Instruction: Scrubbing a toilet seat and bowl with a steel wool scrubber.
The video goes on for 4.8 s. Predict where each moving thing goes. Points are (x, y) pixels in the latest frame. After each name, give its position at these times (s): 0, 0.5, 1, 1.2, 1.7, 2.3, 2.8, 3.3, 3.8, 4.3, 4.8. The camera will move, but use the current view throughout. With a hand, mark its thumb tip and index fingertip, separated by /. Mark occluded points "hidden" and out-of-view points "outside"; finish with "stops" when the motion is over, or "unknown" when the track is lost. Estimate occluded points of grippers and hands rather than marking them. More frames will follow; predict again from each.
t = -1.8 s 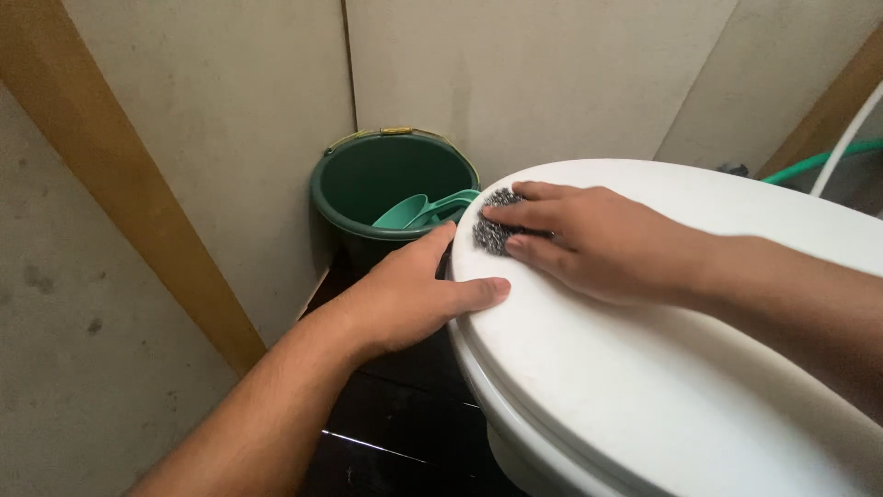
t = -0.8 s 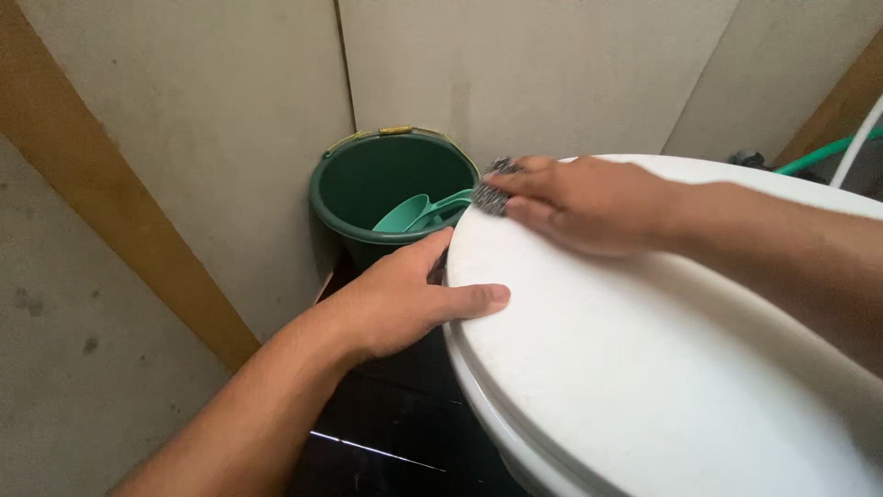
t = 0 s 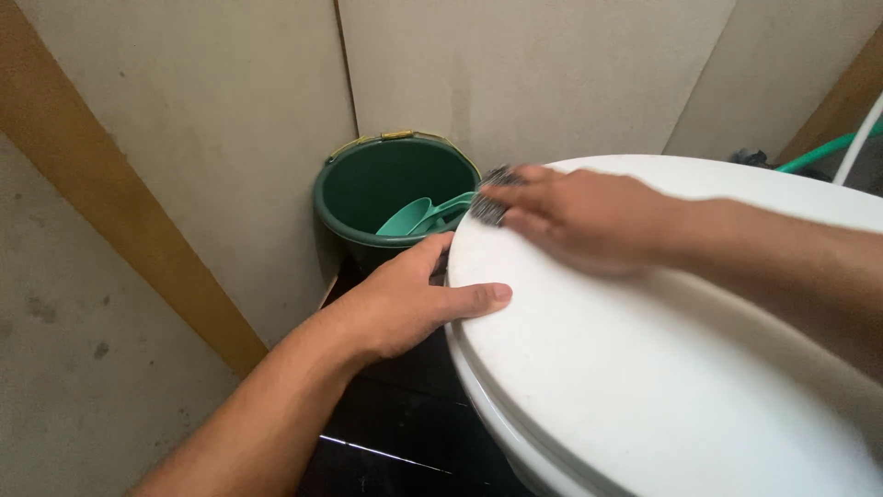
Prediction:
steel wool scrubber: (495, 196) (503, 190) (543, 183) (603, 169) (547, 203) (613, 186) (635, 193) (533, 250) (642, 195) (647, 204) (634, 238)
left hand: (507, 292)/(471, 245) (501, 291)/(467, 242) (508, 287)/(457, 246) (509, 289)/(460, 247) (507, 289)/(466, 219) (505, 288)/(460, 224) (508, 280)/(456, 219) (490, 279)/(451, 215) (495, 273)/(445, 219) (529, 264)/(487, 202) (532, 237)/(518, 199)
right hand: (510, 225)/(486, 190) (512, 221)/(496, 186) (552, 208)/(541, 176) (606, 184)/(608, 161) (555, 222)/(537, 189) (627, 202)/(616, 176) (644, 210)/(624, 176) (542, 288)/(498, 256) (646, 216)/(627, 186) (649, 228)/(633, 202) (635, 278)/(603, 241)

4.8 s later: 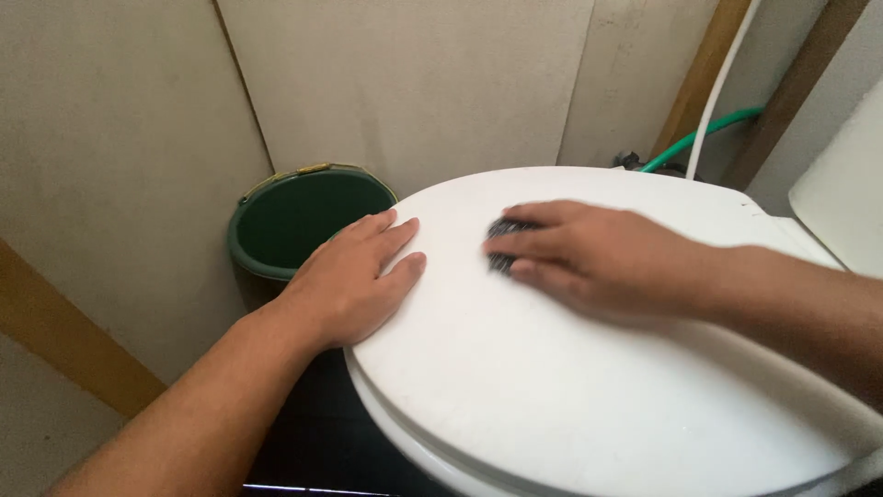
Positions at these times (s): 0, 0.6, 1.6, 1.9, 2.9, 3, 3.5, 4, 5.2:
steel wool scrubber: (510, 244) (639, 182) (401, 227) (379, 274) (585, 239) (623, 222) (662, 208) (617, 222) (537, 359)
left hand: (417, 262)/(406, 225) (420, 257)/(410, 223) (355, 233)/(342, 203) (337, 232)/(359, 243) (434, 286)/(363, 267) (450, 295)/(362, 264) (458, 300)/(357, 265) (462, 293)/(365, 256) (461, 296)/(366, 245)
right hand: (515, 283)/(488, 251) (639, 193)/(635, 178) (398, 251)/(390, 231) (382, 309)/(357, 280) (599, 274)/(572, 247) (635, 250)/(603, 220) (669, 227)/(652, 204) (628, 246)/(593, 220) (544, 416)/(500, 373)

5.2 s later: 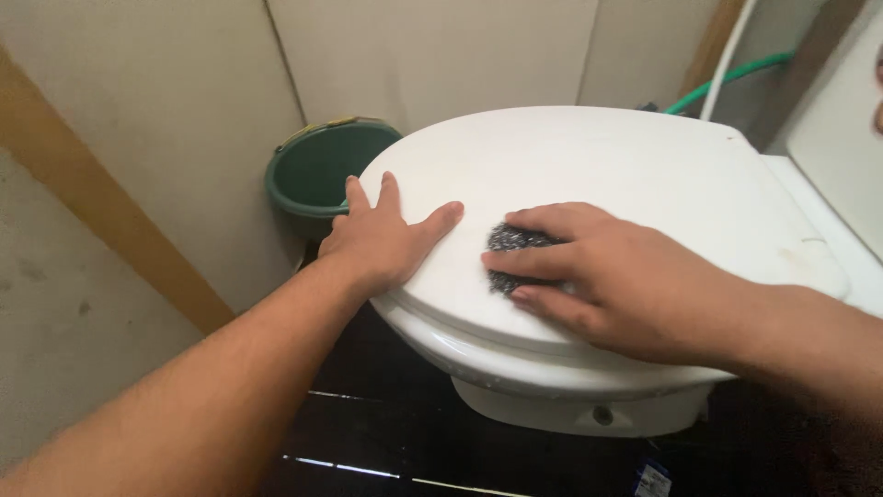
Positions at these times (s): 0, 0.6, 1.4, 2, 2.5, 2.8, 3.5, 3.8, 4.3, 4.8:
steel wool scrubber: (519, 258) (711, 221) (638, 290) (659, 338) (822, 295) (840, 298) (755, 320) (820, 304) (692, 337) (784, 310)
right hand: (521, 302)/(488, 273) (704, 250)/(693, 217) (620, 337)/(606, 290) (664, 399)/(644, 339) (831, 354)/(864, 263) (841, 348)/outside (775, 374)/(773, 273) (829, 351)/(830, 249) (723, 394)/(685, 289) (795, 347)/(776, 256)

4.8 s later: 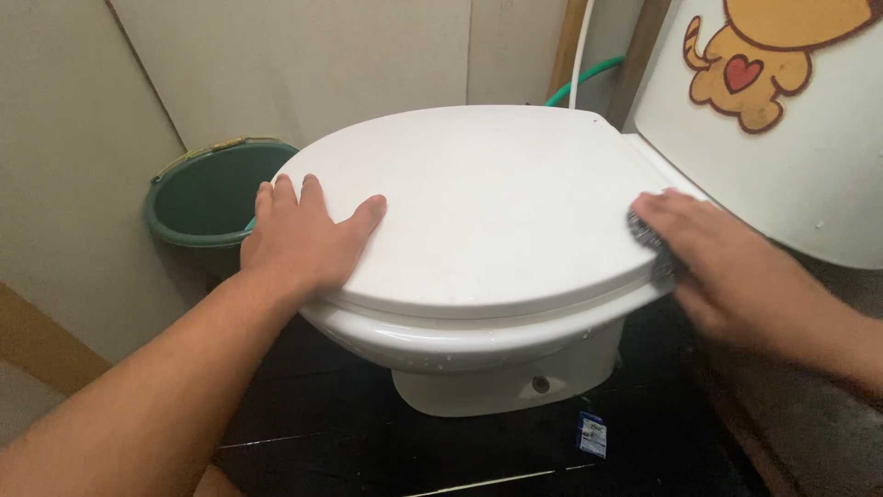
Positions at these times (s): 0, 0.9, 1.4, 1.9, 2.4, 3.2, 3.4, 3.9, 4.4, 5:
steel wool scrubber: (653, 244) (551, 277) (648, 234) (547, 266) (434, 281) (492, 286) (476, 285) (364, 283) (366, 291) (365, 297)
left hand: (378, 211)/(304, 185) (381, 207)/(307, 182) (378, 208)/(305, 183) (380, 207)/(305, 182) (380, 215)/(305, 180) (377, 225)/(309, 182) (372, 228)/(307, 184) (333, 245)/(302, 205) (299, 249)/(295, 215) (256, 269)/(243, 217)
right hand: (666, 273)/(639, 202) (590, 319)/(522, 245) (669, 262)/(625, 183) (583, 308)/(527, 232) (447, 326)/(406, 256) (503, 327)/(465, 254) (487, 324)/(451, 252) (369, 323)/(338, 252) (376, 329)/(342, 258) (369, 339)/(340, 261)

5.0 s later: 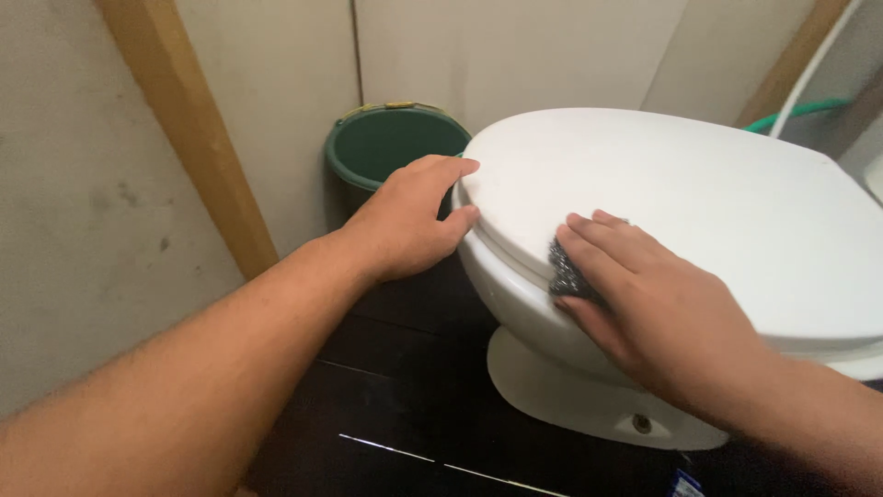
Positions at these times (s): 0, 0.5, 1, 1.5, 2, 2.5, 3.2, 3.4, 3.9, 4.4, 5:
steel wool scrubber: (570, 269) (457, 199) (500, 231) (505, 231) (419, 177) (440, 182) (501, 206) (510, 202) (479, 176) (481, 161) (488, 183)
left hand: (473, 212)/(472, 163) (411, 254)/(393, 183) (460, 281)/(446, 197) (447, 299)/(421, 208) (390, 292)/(358, 200) (384, 281)/(359, 193) (500, 241)/(503, 170) (511, 233)/(508, 194) (476, 198)/(478, 167) (481, 185)/(470, 154) (483, 212)/(486, 173)
right hand: (562, 308)/(556, 229) (463, 227)/(464, 170) (508, 263)/(503, 195) (508, 262)/(510, 194) (430, 201)/(454, 172) (451, 210)/(465, 168) (523, 293)/(537, 165) (597, 299)/(596, 209) (615, 310)/(611, 225) (605, 325)/(612, 226) (597, 320)/(605, 223)

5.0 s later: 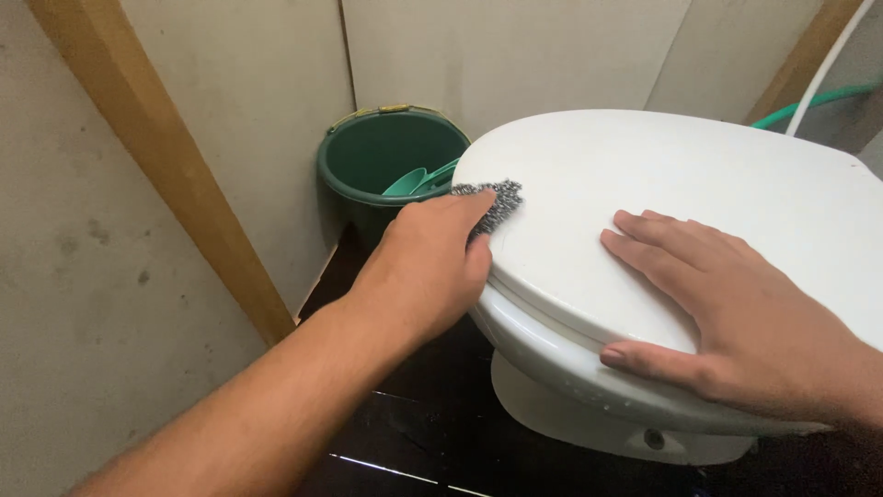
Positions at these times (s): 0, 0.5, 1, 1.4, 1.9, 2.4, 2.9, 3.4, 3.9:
steel wool scrubber: (488, 206) (482, 159) (488, 184) (489, 209) (485, 152) (484, 188) (483, 188) (490, 154) (489, 149)
left hand: (484, 239)/(487, 194) (484, 179)/(480, 156) (494, 217)/(491, 195) (500, 244)/(494, 219) (488, 172)/(482, 154) (493, 218)/(482, 197) (498, 214)/(479, 218) (494, 174)/(480, 164) (487, 166)/(474, 160)

